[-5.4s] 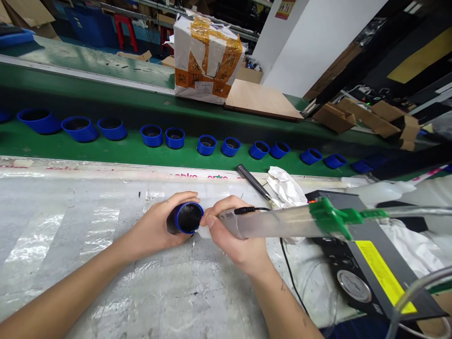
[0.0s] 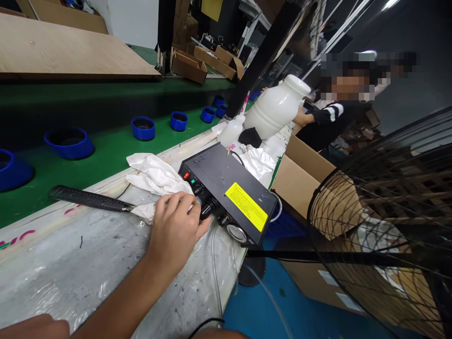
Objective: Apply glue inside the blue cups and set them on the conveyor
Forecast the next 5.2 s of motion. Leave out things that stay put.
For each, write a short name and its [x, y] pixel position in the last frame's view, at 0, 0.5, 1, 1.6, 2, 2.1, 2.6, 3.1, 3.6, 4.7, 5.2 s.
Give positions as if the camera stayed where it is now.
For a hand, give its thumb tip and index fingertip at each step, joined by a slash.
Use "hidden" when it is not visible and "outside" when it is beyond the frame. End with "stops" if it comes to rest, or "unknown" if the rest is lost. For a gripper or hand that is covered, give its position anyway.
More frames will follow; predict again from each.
clear glue syringe with green cap: hidden hidden [82, 307] hidden outside outside outside outside outside hidden hidden

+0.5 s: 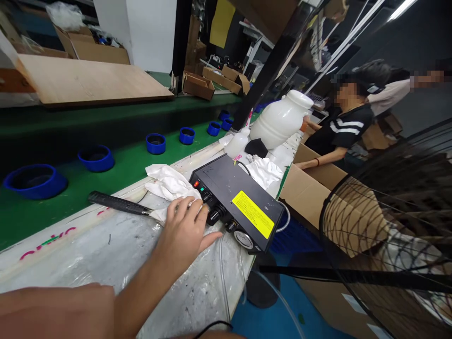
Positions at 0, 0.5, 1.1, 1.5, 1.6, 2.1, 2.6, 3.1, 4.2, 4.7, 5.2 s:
clear glue syringe with green cap: hidden [120, 281] [63, 338] outside [77, 336] [86, 324] [88, 319] [86, 321] outside outside outside

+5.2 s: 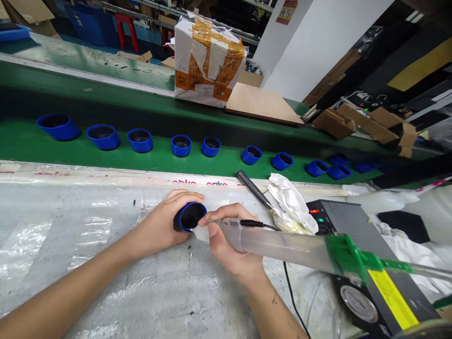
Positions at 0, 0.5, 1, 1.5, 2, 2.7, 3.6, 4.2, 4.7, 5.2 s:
clear glue syringe with green cap: [277, 244] [277, 248] [275, 248] [277, 249] [281, 250] [291, 244] [299, 246] [316, 261] [300, 239] [293, 236]
blue cup with black interior: [191, 218] [190, 218] [191, 218] [193, 219] [195, 219] [198, 221] [201, 219] [201, 215] [95, 146] [75, 134]
blue cup with black interior: [140, 139] [140, 139] [140, 139] [140, 139] [140, 139] [140, 139] [140, 139] [140, 139] [140, 139] [66, 122]
left hand: [184, 227]/[204, 205] [186, 226]/[204, 206] [191, 226]/[205, 206] [192, 226]/[206, 208] [192, 225]/[206, 207] [191, 225]/[206, 205] [190, 226]/[205, 204] [192, 224]/[201, 198] [135, 165]/[120, 147] [83, 147]/[81, 136]
right hand: [204, 226]/[208, 222] [204, 226]/[210, 221] [201, 225]/[207, 219] [200, 220]/[209, 213] [204, 215]/[214, 209] [218, 206]/[227, 202] [226, 208]/[234, 204] [238, 208]/[246, 202] [258, 202]/[259, 200] [254, 200]/[251, 201]

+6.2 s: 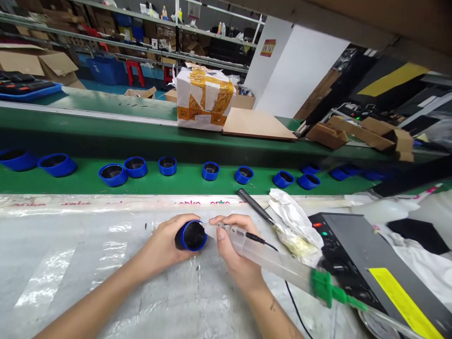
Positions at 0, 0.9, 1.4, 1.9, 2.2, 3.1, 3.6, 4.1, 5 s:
clear glue syringe with green cap: [268, 259] [275, 258] [280, 260] [277, 257] [276, 257] [266, 255] [263, 254] [262, 252] [274, 244]
right hand: [216, 229]/[223, 224] [222, 229]/[227, 227] [220, 234]/[224, 231] [218, 240]/[221, 238] [216, 242]/[219, 240] [205, 243]/[210, 238] [203, 241]/[208, 236] [203, 233]/[210, 228] [220, 221]/[225, 220]

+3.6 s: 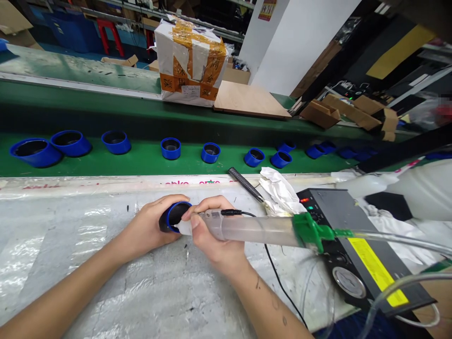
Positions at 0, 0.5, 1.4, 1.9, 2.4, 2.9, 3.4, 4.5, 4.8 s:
clear glue syringe with green cap: [251, 229] [250, 227] [262, 219] [271, 219] [256, 224] [271, 229] [277, 226] [267, 228] [267, 228]
blue cup with black interior: [176, 218] [178, 219] [183, 220] [181, 217] [179, 226] [172, 214] [61, 146] stops
blue cup with black interior: [116, 141] [116, 141] [116, 141] [116, 141] [116, 141] [116, 141] [116, 141] [179, 212] [180, 213]
left hand: [185, 228]/[189, 206] [184, 227]/[191, 206] [185, 228]/[190, 203] [179, 224]/[188, 203] [180, 224]/[188, 204] [177, 218]/[180, 196] [88, 168]/[77, 144] [177, 226]/[191, 200] [177, 226]/[193, 201]
right hand: [187, 220]/[193, 214] [188, 211]/[195, 206] [206, 199]/[212, 197] [219, 197]/[224, 196] [207, 201]/[211, 199] [218, 203]/[220, 201] [224, 199]/[224, 198] [212, 210]/[212, 203] [212, 204]/[213, 202]

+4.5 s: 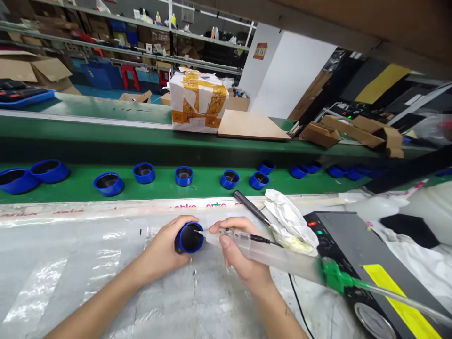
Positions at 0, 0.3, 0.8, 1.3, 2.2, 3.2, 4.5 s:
clear glue syringe with green cap: [272, 255] [272, 254] [273, 256] [278, 262] [272, 255] [262, 258] [259, 262]
left hand: [186, 250]/[198, 224] [186, 251]/[201, 224] [185, 250]/[202, 226] [187, 248]/[202, 228] [189, 250]/[202, 229] [191, 251]/[203, 229] [195, 250]/[203, 233]
right hand: [219, 236]/[219, 228] [219, 229]/[220, 227] [220, 231]/[222, 228] [219, 235]/[219, 234] [213, 241]/[214, 241] [204, 251]/[205, 251] [199, 242]/[203, 238]

